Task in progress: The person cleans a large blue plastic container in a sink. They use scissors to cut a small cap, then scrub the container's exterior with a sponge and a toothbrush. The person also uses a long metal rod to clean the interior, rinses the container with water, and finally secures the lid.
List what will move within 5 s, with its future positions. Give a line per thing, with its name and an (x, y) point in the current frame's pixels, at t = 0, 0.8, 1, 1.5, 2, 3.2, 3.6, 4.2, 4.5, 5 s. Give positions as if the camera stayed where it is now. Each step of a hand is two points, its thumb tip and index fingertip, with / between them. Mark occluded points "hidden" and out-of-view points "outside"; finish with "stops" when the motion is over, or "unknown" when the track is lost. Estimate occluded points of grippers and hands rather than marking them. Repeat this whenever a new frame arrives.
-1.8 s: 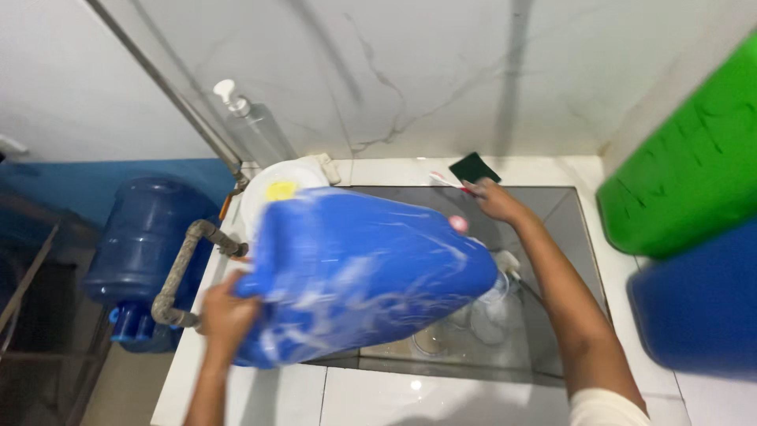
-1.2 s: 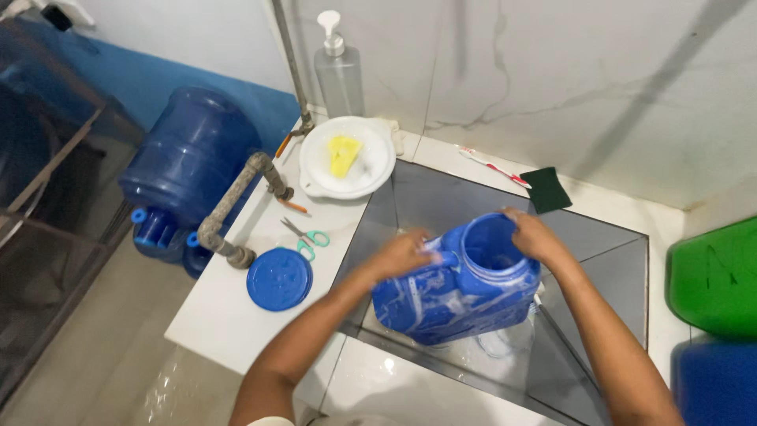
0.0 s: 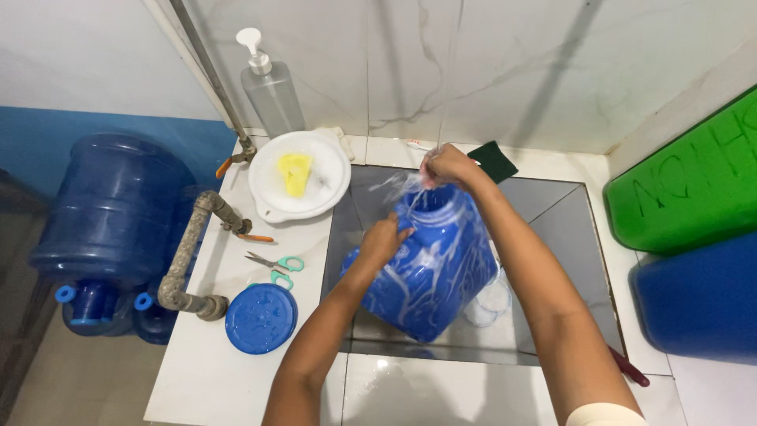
large blue plastic jerrycan: (426, 263) (437, 249) (428, 241) (420, 257) (423, 257) (438, 250) (434, 250) (460, 261) (468, 269) (464, 268)
yellow sponge: (295, 173) (291, 159) (327, 161) (419, 166) (309, 181) stops
long metal rod brush with maroon handle: (617, 361) (617, 361) (617, 361) (617, 361) (617, 361) (577, 270) (659, 227) (741, 255) (580, 281) (538, 272)
left hand: (412, 231)/(394, 223) (418, 238)/(410, 225) (418, 234)/(409, 222) (413, 224)/(397, 223) (407, 225)/(391, 228) (416, 221)/(393, 226) (413, 219)/(391, 220) (473, 242)/(457, 229) (474, 269)/(459, 250) (461, 275)/(448, 257)
right hand: (434, 174)/(430, 174) (290, 193)/(276, 164) (300, 183)/(286, 147) (431, 159)/(424, 156) (389, 156)/(382, 159) (606, 295)/(608, 288) (752, 200)/(743, 219) outside (652, 260)/(636, 276) (569, 298)/(567, 308)

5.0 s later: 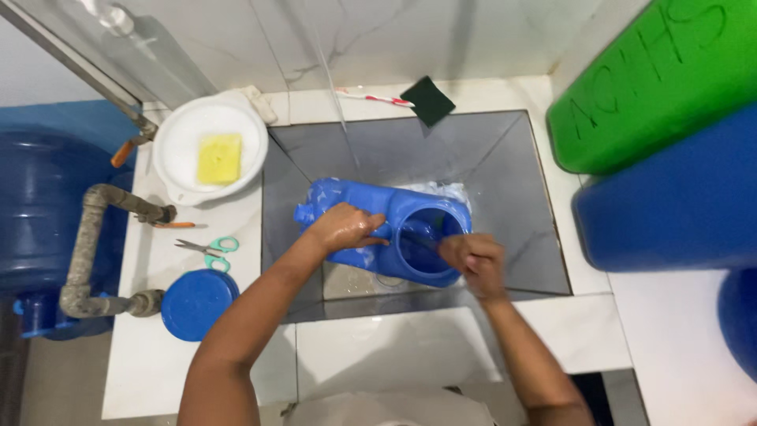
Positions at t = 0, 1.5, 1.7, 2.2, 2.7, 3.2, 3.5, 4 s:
large blue plastic jerrycan: (388, 233) (376, 228) (382, 226) (377, 236) (375, 223) (379, 235) (393, 226) (415, 212)
long metal rod brush with maroon handle: (426, 243) (397, 231) (468, 202) (454, 216) (443, 210) (371, 311) (482, 240) hidden
left hand: (385, 242)/(370, 225) (381, 230)/(362, 213) (383, 226)/(364, 209) (380, 232)/(361, 215) (382, 224)/(364, 205) (385, 222)/(364, 207) (405, 199)/(385, 189) (436, 186)/(422, 176)
right hand: (474, 259)/(478, 266) (431, 179)/(437, 187) (620, 160)/(588, 189) (585, 88)/(589, 131) (595, 120)/(575, 152) (486, 154)/(491, 178) (651, 167)/(644, 199) (395, 153)/(436, 167)

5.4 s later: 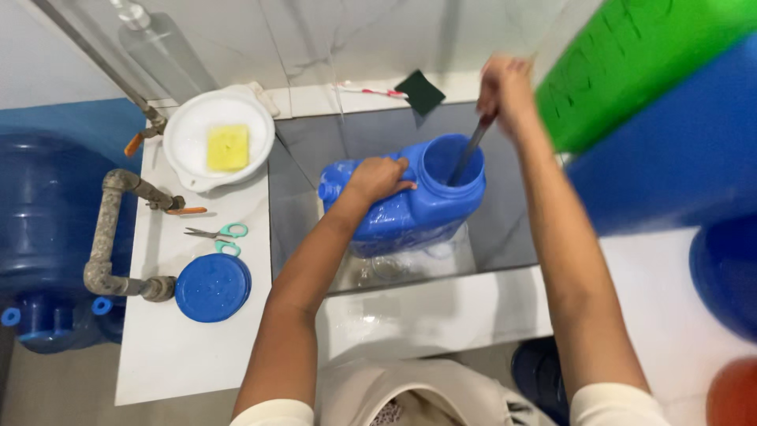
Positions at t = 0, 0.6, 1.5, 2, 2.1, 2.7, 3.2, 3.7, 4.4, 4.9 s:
large blue plastic jerrycan: (405, 199) (402, 191) (417, 207) (395, 205) (393, 206) (389, 208) (362, 208) (389, 194) (395, 191) (379, 200)
long metal rod brush with maroon handle: (467, 154) (455, 152) (698, 129) (577, 171) (566, 175) (439, 186) stops
left hand: (417, 187)/(399, 170) (410, 186)/(392, 170) (436, 173)/(418, 162) (377, 173)/(364, 167) (373, 174)/(362, 169) (371, 181)/(363, 183) (334, 186)/(330, 193) (388, 155)/(370, 129) (388, 154)/(387, 130) (367, 187)/(354, 174)
right hand: (507, 58)/(496, 77) (480, 107)/(481, 120) outside unknown

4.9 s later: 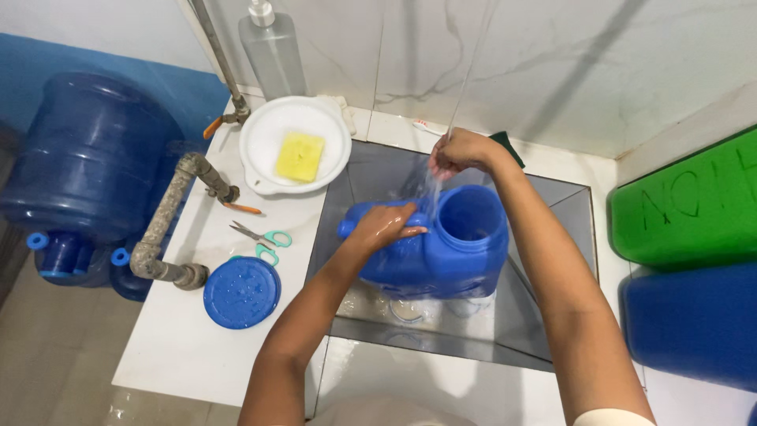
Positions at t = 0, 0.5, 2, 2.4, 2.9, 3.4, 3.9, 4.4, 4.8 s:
large blue plastic jerrycan: (431, 246) (407, 253) (450, 240) (430, 253) (418, 257) (438, 245) (437, 252) (416, 162) (368, 190)
left hand: (424, 231)/(411, 211) (372, 226)/(355, 232) (449, 213)/(444, 193) (414, 221)/(398, 218) (388, 227)/(373, 224) (432, 208)/(430, 188) (414, 213)/(414, 216) (335, 261)/(356, 258) (238, 297)/(273, 288)
right hand: (439, 162)/(434, 166) (436, 164)/(434, 168) (420, 142)/(420, 140) (440, 144)/(434, 154) (436, 155)/(442, 162) (436, 148)/(429, 153) (431, 207)/(432, 178) (451, 47)/outside (463, 28)/(477, 8)

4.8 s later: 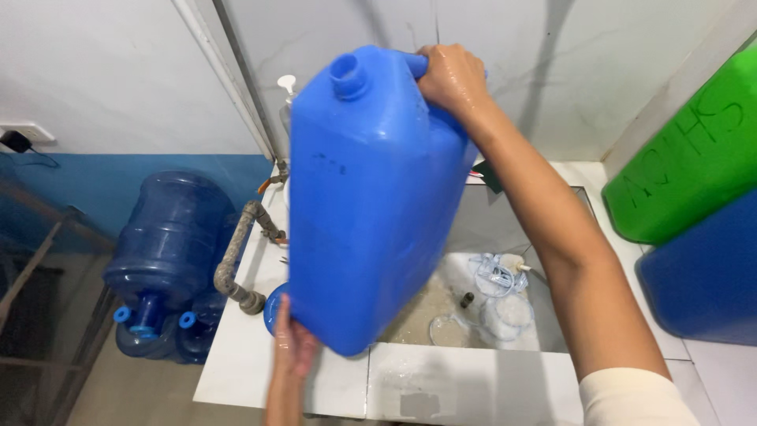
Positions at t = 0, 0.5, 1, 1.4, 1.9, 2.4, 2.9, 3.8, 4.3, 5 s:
large blue plastic jerrycan: (373, 199) (388, 207) (390, 225) (441, 222) (510, 193) (469, 241) (443, 263) (442, 258) (454, 254) (462, 273)
left hand: (288, 297)/(314, 295) (294, 303)/(315, 299) (291, 307)/(311, 299) (331, 219)/(324, 195) (584, 175)/(566, 116) (402, 183)/(386, 175) (426, 248)/(414, 239) (424, 238)/(414, 225) (455, 223)/(446, 206) (397, 266)/(400, 265)
right hand: (413, 82)/(420, 70) (410, 94)/(431, 87) (424, 117)/(436, 103) (525, 202)/(523, 187) (525, 230)/(529, 214) (547, 206)/(558, 191) (433, 215)/(421, 205) (428, 170)/(425, 180) (435, 173)/(430, 181) (440, 235)/(437, 209)

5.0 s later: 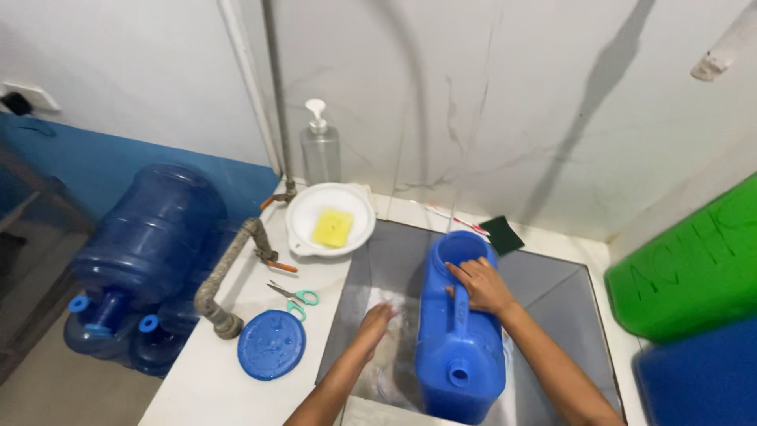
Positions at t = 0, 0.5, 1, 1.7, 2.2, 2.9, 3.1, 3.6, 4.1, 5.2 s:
large blue plastic jerrycan: (459, 331) (426, 245) (406, 266) (367, 220) (379, 234) (367, 275) (394, 240) (477, 270) (522, 256) (442, 308)
left hand: (389, 307)/(392, 306) (343, 322)/(364, 318) (288, 345)/(311, 336) (235, 336)/(255, 330) (262, 332)/(286, 326) (241, 362)/(272, 350) (278, 343)/(300, 336) (365, 261)/(362, 223) (630, 276)/(630, 213) (422, 291)/(411, 280)
right hand: (443, 287)/(444, 260) (443, 124)/(446, 97) (440, 142)/(456, 137) (449, 114)/(458, 107) (439, 132)/(455, 125) (433, 160)/(452, 158) (436, 140)/(451, 135) (524, 261)/(530, 242) (519, 298)/(524, 279) (437, 236)/(433, 234)

